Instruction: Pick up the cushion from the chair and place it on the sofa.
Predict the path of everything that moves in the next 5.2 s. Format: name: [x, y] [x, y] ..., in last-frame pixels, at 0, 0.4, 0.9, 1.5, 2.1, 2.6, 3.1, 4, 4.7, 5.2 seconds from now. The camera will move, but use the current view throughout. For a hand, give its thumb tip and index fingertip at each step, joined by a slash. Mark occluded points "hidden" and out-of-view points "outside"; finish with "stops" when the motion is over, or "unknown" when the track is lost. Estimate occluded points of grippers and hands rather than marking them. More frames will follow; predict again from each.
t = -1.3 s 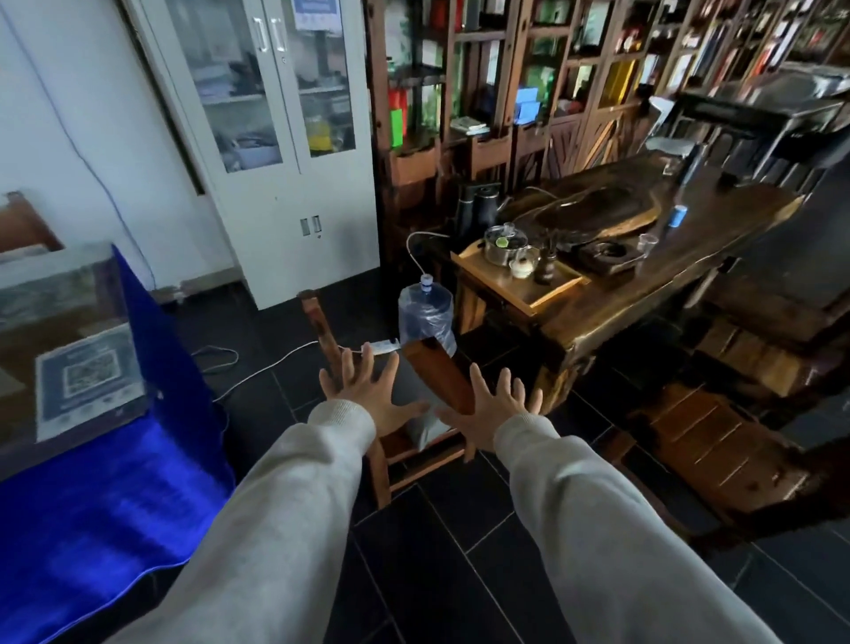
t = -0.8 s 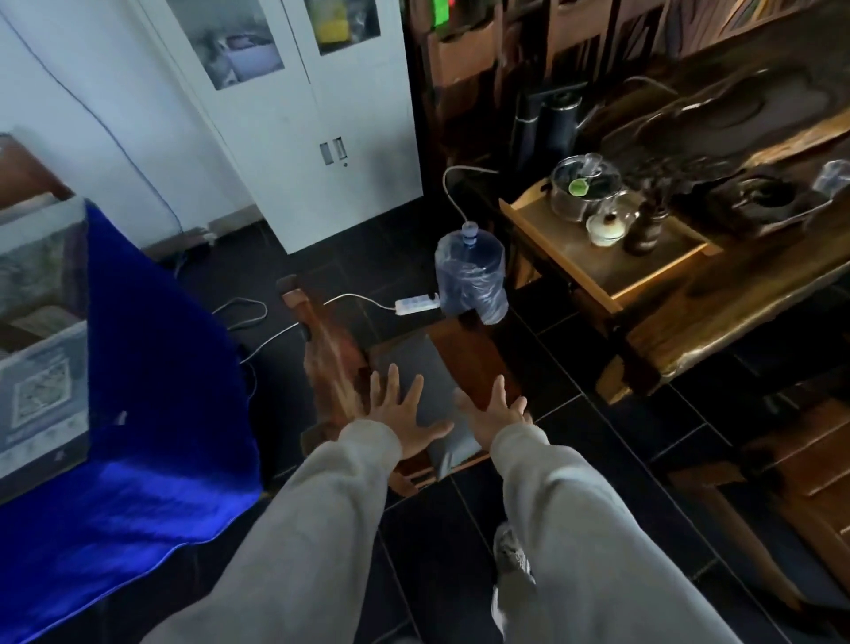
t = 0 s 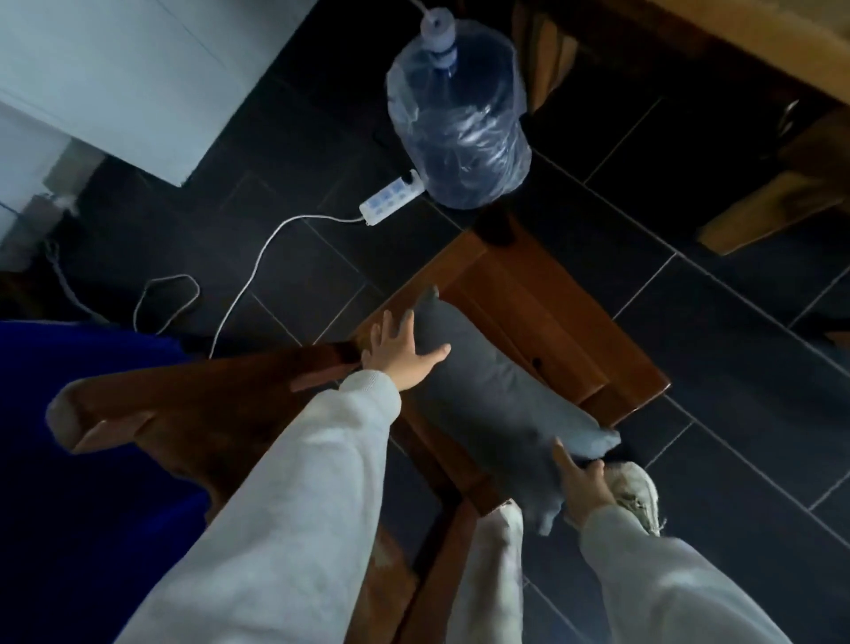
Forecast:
gray rectangular cushion: [499, 404] [524, 421] outside hidden hidden hidden hidden hidden outside hidden
left hand: [447, 345]/[405, 309] [488, 333]/[432, 311] outside unknown
right hand: [567, 464]/[598, 446] [600, 448]/[620, 478] outside unknown

